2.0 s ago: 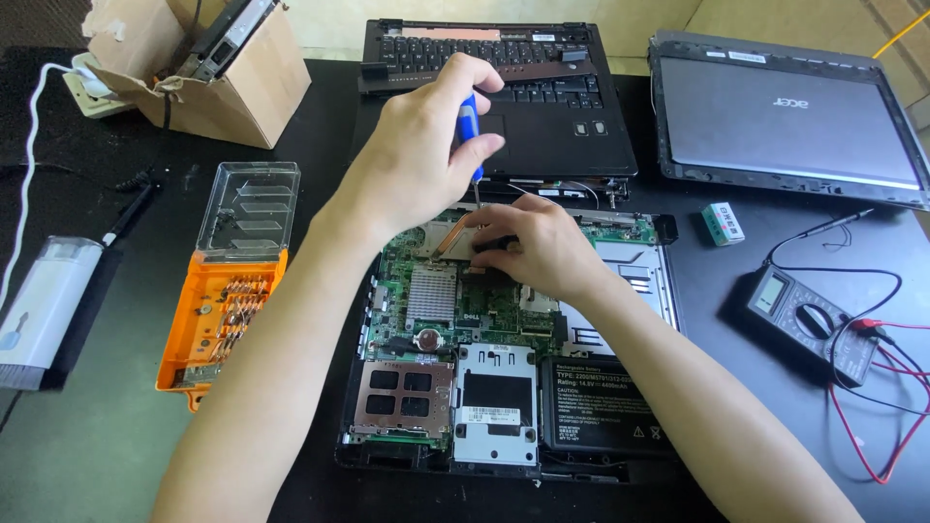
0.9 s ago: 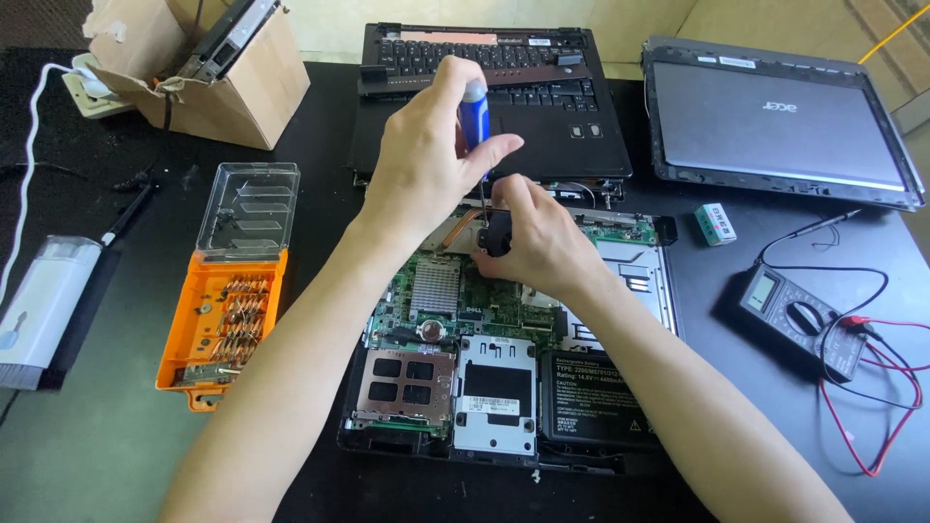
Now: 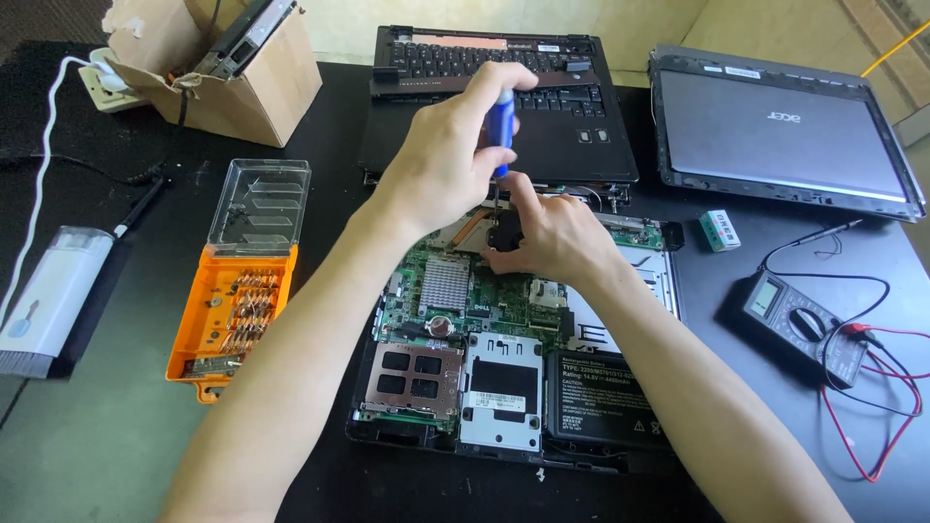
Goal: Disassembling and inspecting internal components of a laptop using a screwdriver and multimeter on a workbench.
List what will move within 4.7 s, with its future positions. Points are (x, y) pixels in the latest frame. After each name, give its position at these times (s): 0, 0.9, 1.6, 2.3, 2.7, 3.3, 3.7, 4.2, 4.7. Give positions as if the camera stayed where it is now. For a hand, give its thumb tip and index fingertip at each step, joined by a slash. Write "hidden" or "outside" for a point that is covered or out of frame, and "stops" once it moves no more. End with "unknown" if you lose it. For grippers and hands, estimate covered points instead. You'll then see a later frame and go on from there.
blue-handled screwdriver: (500, 139) (495, 137) (347, 226) (479, 232) (472, 225) (368, 219) (364, 221) (462, 236) (445, 147)
open laptop base with exposed motherboard: (514, 330) (514, 330) (521, 326) (529, 325) (526, 324) (528, 325) (525, 322) (526, 321) (531, 313)
left hand: (506, 156)/(528, 87) (511, 151)/(517, 88) (483, 266)/(482, 218) (482, 261)/(488, 218) (481, 267)/(486, 211) (475, 255)/(483, 230) (475, 254)/(485, 225) (471, 253)/(469, 229) (444, 205)/(468, 170)
right hand: (488, 257)/(507, 187) (488, 258)/(516, 194) (571, 235)/(548, 197) (581, 225)/(558, 192) (539, 276)/(532, 214) (533, 270)/(532, 246) (538, 262)/(535, 258) (576, 224)/(579, 213) (583, 204)/(599, 192)

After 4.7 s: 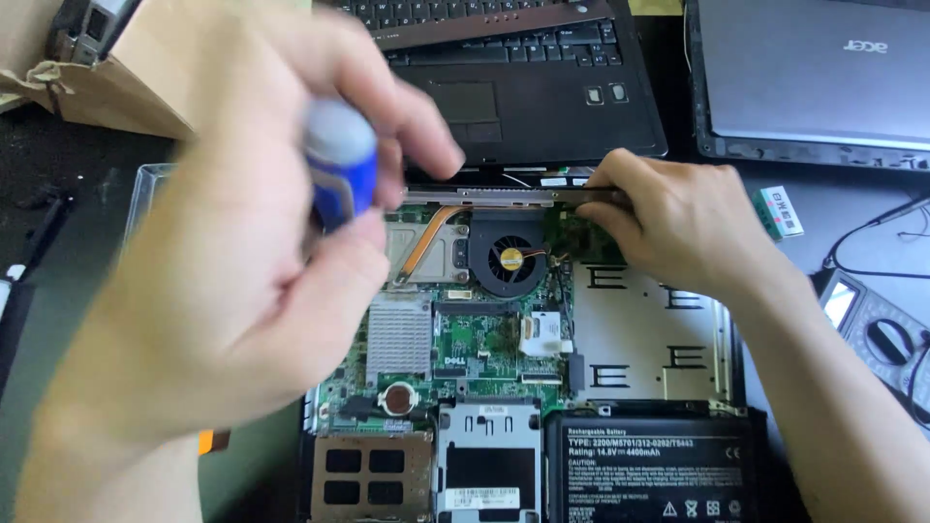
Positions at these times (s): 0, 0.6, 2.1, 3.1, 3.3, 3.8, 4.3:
blue-handled screwdriver: (343, 182) (541, 98) (574, 157) (578, 153) (574, 149) (564, 146) (571, 141)
open laptop base with exposed motherboard: (517, 366) (534, 333) (514, 366) (513, 386) stops
left hand: (355, 271)/(387, 214) (581, 164)/(605, 107) (587, 183)/(636, 110) (581, 140)/(633, 87) (628, 185)/(575, 120) (628, 158)/(613, 78) (610, 162)/(625, 31)
right hand: (586, 206)/(607, 187) (597, 179)/(600, 165) (563, 265)/(545, 228) (560, 193)/(537, 203) (538, 207)/(554, 188) (556, 211)/(547, 214) (556, 206)/(539, 217)

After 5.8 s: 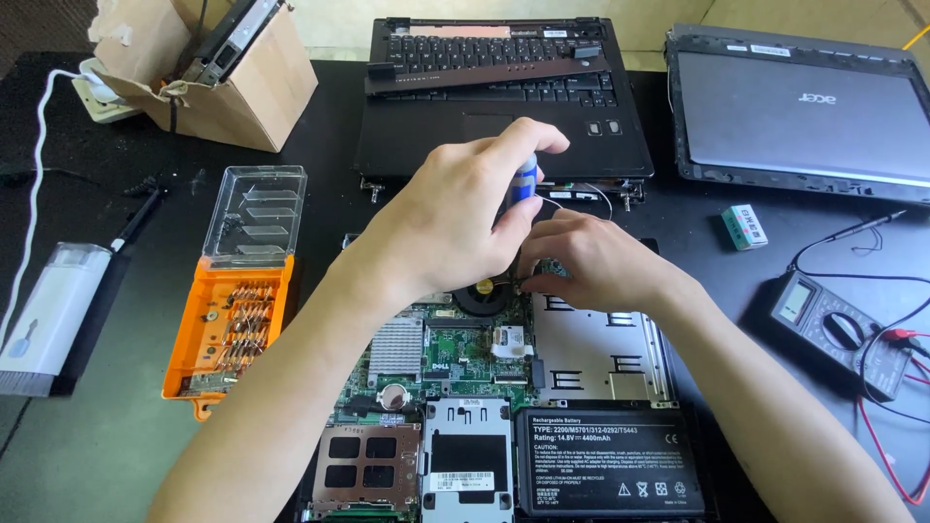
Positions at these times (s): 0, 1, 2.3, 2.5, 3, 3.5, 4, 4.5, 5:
blue-handled screwdriver: (523, 186) (525, 190) (502, 175) (500, 172) (496, 172) (480, 163) (476, 157) (417, 188) (412, 197)
left hand: (535, 205)/(561, 148) (538, 207)/(561, 154) (520, 180)/(541, 125) (517, 179)/(539, 127) (511, 178)/(536, 122) (497, 167)/(517, 112) (494, 164)/(514, 114) (433, 188)/(441, 147) (428, 192)/(439, 151)
right hand: (526, 290)/(524, 278) (528, 278)/(521, 282) (518, 299)/(543, 296) (523, 302)/(526, 291) (514, 279)/(531, 290) (517, 274)/(536, 298) (513, 278)/(511, 295) (467, 329)/(460, 243) (430, 317)/(448, 259)

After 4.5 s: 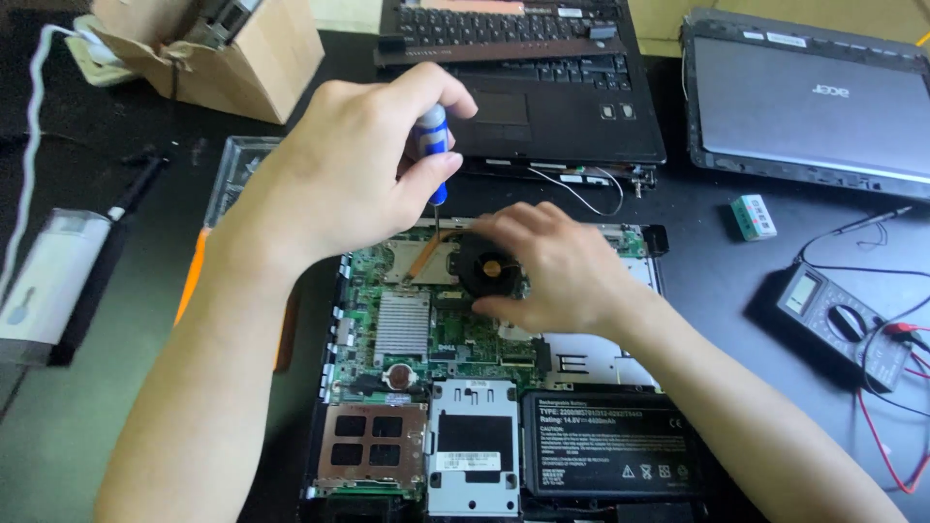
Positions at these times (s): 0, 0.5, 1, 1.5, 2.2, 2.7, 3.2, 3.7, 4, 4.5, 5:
blue-handled screwdriver: (434, 157) (428, 166) (436, 166) (433, 166) (428, 173) (443, 149) (442, 158) (436, 171) (460, 168) (446, 165) (442, 163)
left hand: (451, 158)/(460, 115) (445, 162)/(459, 119) (453, 177)/(459, 149) (451, 177)/(457, 145) (430, 175)/(448, 148) (487, 164)/(451, 121) (473, 190)/(447, 132) (433, 187)/(448, 133) (466, 198)/(497, 136) (440, 176)/(493, 121) (457, 185)/(476, 129)
right hand: (476, 308)/(470, 221) (438, 296)/(455, 238) (441, 287)/(457, 223) (440, 290)/(458, 234) (439, 286)/(451, 220) (439, 285)/(462, 226) (441, 285)/(463, 227) (442, 291)/(461, 242) (442, 289)/(460, 237) (439, 282)/(472, 234) (439, 283)/(467, 230)

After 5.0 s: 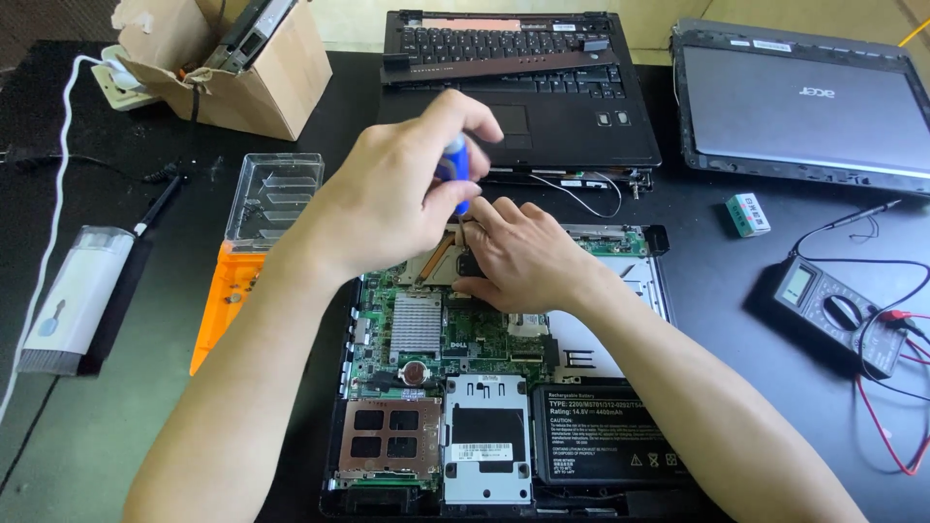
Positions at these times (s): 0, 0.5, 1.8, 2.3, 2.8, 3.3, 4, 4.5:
blue-handled screwdriver: (458, 171) (459, 174) (373, 164) (368, 160) (366, 159) (365, 178) (373, 158) (363, 181)
left hand: (471, 191)/(488, 140) (475, 195)/(489, 141) (425, 175)/(368, 133) (419, 171)/(365, 130) (419, 171)/(365, 127) (372, 193)/(375, 151) (395, 183)/(384, 121) (379, 209)/(384, 144)
right hand: (452, 286)/(476, 235) (453, 284)/(480, 238) (451, 290)/(424, 248) (457, 283)/(430, 230) (456, 296)/(433, 239) stops

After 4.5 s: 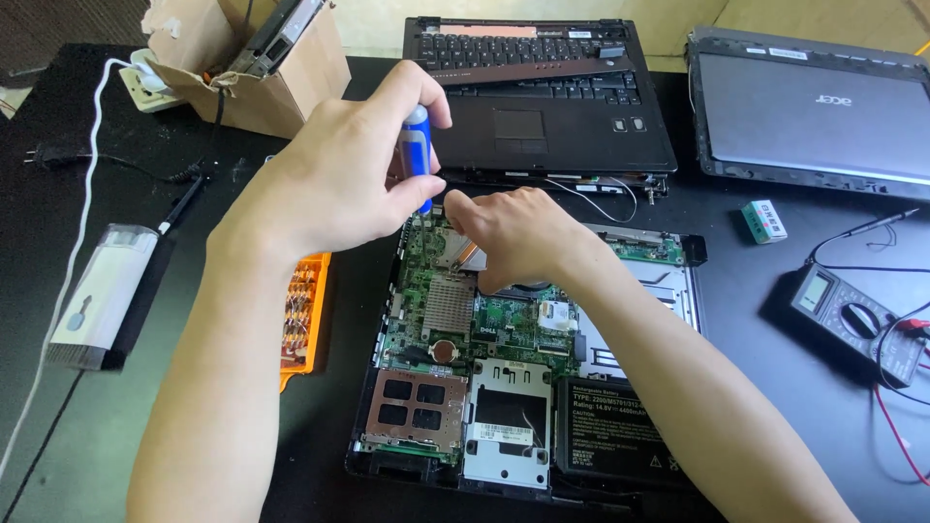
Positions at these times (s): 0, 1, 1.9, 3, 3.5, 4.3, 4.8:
blue-handled screwdriver: (417, 160) (439, 183) (455, 186) (402, 181) (409, 182) (412, 181) (416, 161)
left hand: (429, 188)/(440, 126) (443, 205)/(455, 153) (465, 223)/(466, 166) (419, 218)/(410, 169) (430, 219)/(422, 172) (431, 219)/(424, 172) (442, 197)/(416, 133)
right hand: (488, 283)/(468, 226) (490, 277)/(473, 225) (491, 273)/(488, 218) stops

